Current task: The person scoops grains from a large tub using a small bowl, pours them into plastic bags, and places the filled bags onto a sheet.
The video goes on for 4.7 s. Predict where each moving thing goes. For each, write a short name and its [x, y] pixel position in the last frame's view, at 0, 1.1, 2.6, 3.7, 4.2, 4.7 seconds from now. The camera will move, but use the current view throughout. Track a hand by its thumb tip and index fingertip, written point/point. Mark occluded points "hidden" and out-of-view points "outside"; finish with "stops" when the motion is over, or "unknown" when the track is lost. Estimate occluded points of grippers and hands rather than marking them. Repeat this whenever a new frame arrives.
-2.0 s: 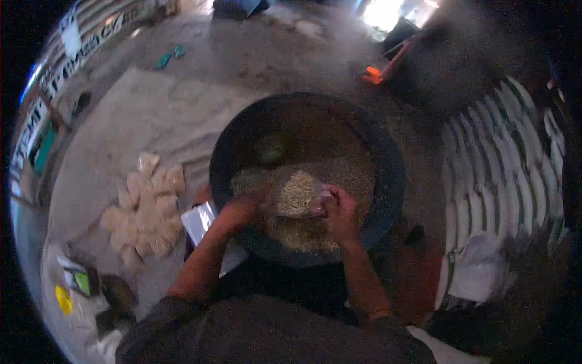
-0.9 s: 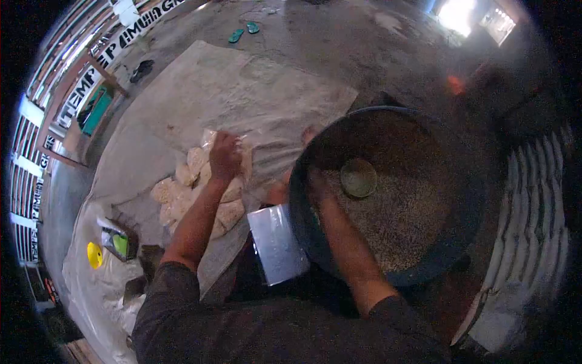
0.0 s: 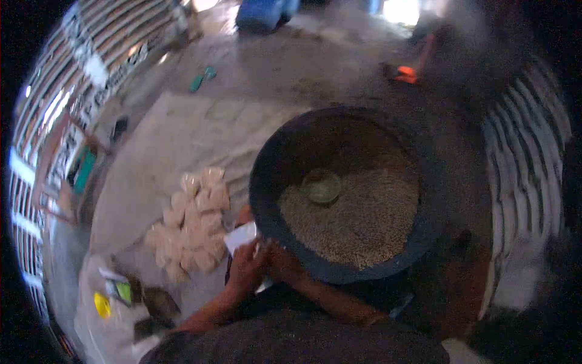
small pale green bowl: [321, 186] [321, 186] [344, 232] [369, 244] [369, 242] [326, 173]
clear plastic grain bag: [246, 241] [311, 250] [293, 261] [360, 245] [361, 252] [341, 233]
left hand: [262, 264]/[267, 245] [304, 229]/[315, 230] [298, 243]/[298, 243] [345, 237]/[347, 232] [338, 239]/[338, 233] [316, 231]/[316, 223]
right hand: [263, 260]/[264, 248] [313, 239]/[319, 227] [363, 233]/[363, 234] [370, 234]/[373, 231] [364, 220]/[366, 220] [356, 218]/[358, 212]

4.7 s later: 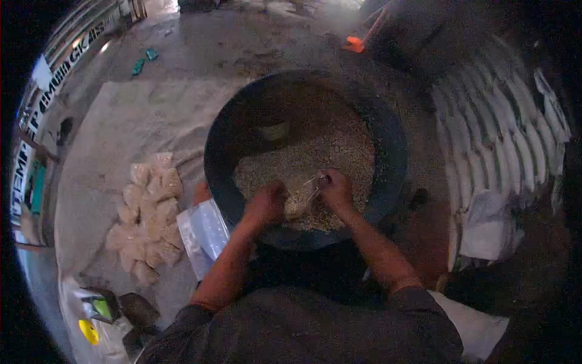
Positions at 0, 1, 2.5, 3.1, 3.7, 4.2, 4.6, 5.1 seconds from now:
small pale green bowl: [273, 130] [273, 130] [273, 130] [273, 130] [273, 130] [273, 130] [273, 130] [266, 159]
clear plastic grain bag: [303, 198] [175, 195] hidden hidden [180, 164] stops
clear plastic grain bag: hidden hidden [250, 221] [315, 220] [310, 232] [306, 219] [288, 205] [263, 199]
left hand: [279, 198]/[277, 190] [163, 172]/[160, 161] [217, 204]/[245, 211] [313, 191]/[313, 194] [291, 205]/[281, 197] [297, 230]/[285, 215] [280, 212]/[280, 215] [267, 200]/[271, 203]
right hand: [318, 179]/[319, 174] [259, 98]/[249, 100] [278, 229]/[272, 204] [332, 203]/[332, 199] [328, 203]/[332, 199] [355, 197]/[354, 193] [290, 148]/[290, 145] [263, 156]/[267, 158]

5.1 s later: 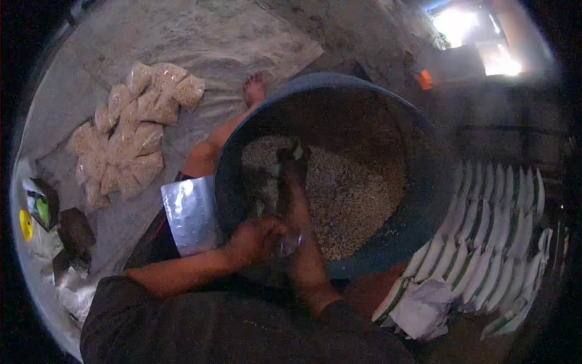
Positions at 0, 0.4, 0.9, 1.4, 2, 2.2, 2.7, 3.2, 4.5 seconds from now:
small pale green bowl: [291, 151] [298, 166] [321, 224] [343, 243] [329, 229] [324, 227] [320, 222] [327, 230] [331, 235]
clear plastic grain bag: [276, 223] [282, 241] [247, 252] [269, 222] [288, 197] [293, 193] [311, 187] [248, 232] [279, 271]
left hand: [281, 232]/[281, 230] [275, 227]/[267, 232] [236, 236]/[236, 238] [275, 235]/[272, 223] [280, 218]/[282, 200] [302, 193]/[302, 178] [314, 177]/[311, 158] [213, 232]/[209, 227] [281, 265]/[263, 262]
right hand: [290, 147]/[290, 148] [323, 182]/[316, 173] [341, 235]/[340, 226] [367, 256]/[351, 240] [354, 243]/[340, 230] [351, 238]/[339, 229] [344, 237]/[333, 227] [351, 242]/[340, 229] [354, 252]/[345, 239]

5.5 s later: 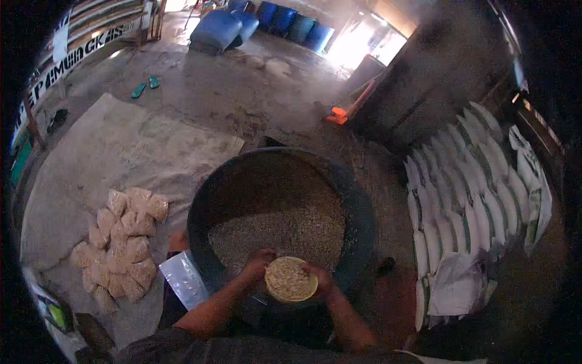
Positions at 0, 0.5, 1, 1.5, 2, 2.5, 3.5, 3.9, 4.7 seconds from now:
small pale green bowl: [291, 278] [295, 272] [295, 264] [251, 216] stops
clear plastic grain bag: [268, 278] [280, 266] [288, 273] [269, 263] [294, 257] [165, 237] [131, 230] hidden hidden
clear plastic grain bag: [240, 299] [240, 299] [240, 299] [240, 299] [240, 299] [240, 299] [240, 299] [240, 250] [295, 278]
left hand: [275, 265]/[278, 256] [276, 260]/[276, 260] [270, 260]/[271, 259] [254, 259]/[250, 256] [298, 245]/[296, 232] [158, 238]/[153, 232] [134, 247]/[139, 235] [168, 220]/[152, 202] [291, 270]/[287, 262]
right hand: [305, 265]/[296, 268] [287, 253]/[292, 251] [289, 246]/[288, 245] [286, 252]/[285, 245] [298, 248]/[292, 240] [236, 248]/[241, 243] [272, 304]/[276, 301] [256, 253]/[258, 251] [290, 254]/[289, 249]

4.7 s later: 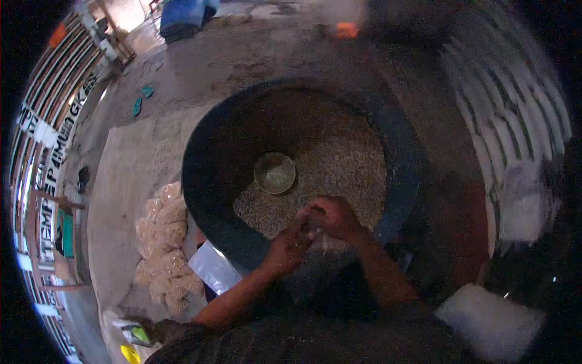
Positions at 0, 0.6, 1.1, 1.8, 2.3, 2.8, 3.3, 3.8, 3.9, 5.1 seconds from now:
small pale green bowl: [275, 173] [266, 151] [281, 187] [324, 239] [325, 227] [332, 212] [265, 165] stops
clear plastic grain bag: [320, 240] [266, 230] [258, 243] [294, 247] [309, 229] [320, 237] [280, 212] [239, 228] [205, 248] hidden
left hand: [310, 233]/[308, 221] [254, 234]/[259, 238] [240, 233]/[245, 234] [298, 218]/[302, 213] [303, 223]/[302, 215] [306, 227]/[305, 222] [254, 215]/[251, 205] [225, 226]/[218, 217] [195, 251]/[186, 242] [313, 250]/[310, 240]
right hand: [304, 213]/[305, 206] [253, 150]/[261, 146] [295, 182]/[303, 178] [332, 217]/[320, 220] [322, 208]/[329, 204] [333, 187]/[341, 184] [305, 203]/[309, 184] [265, 214]/[245, 209] [228, 230]/[214, 227] [343, 188]/[346, 186]

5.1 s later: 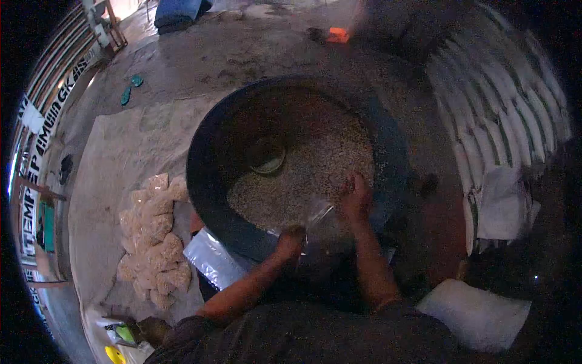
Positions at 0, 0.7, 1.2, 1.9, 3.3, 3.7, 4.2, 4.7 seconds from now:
small pale green bowl: [266, 155] [266, 155] [260, 159] [288, 172] [339, 215] [334, 213] [263, 156] [263, 156]
clear plastic grain bag: [320, 223] [327, 234] [294, 243] [279, 218] [312, 215] [307, 218] [300, 215] [306, 188]
left hand: [309, 239]/[305, 229] [302, 235]/[281, 218] [275, 231]/[275, 230] [267, 228]/[270, 233] [303, 211]/[303, 206] [296, 215]/[296, 208] [286, 214]/[283, 208] [299, 192]/[296, 171]
right hand: [340, 179]/[342, 178] [341, 191]/[341, 187] [263, 142]/[267, 143] [299, 170]/[304, 166] [327, 199]/[330, 197] [304, 195]/[312, 194] [309, 197]/[309, 192] [331, 178]/[314, 167]

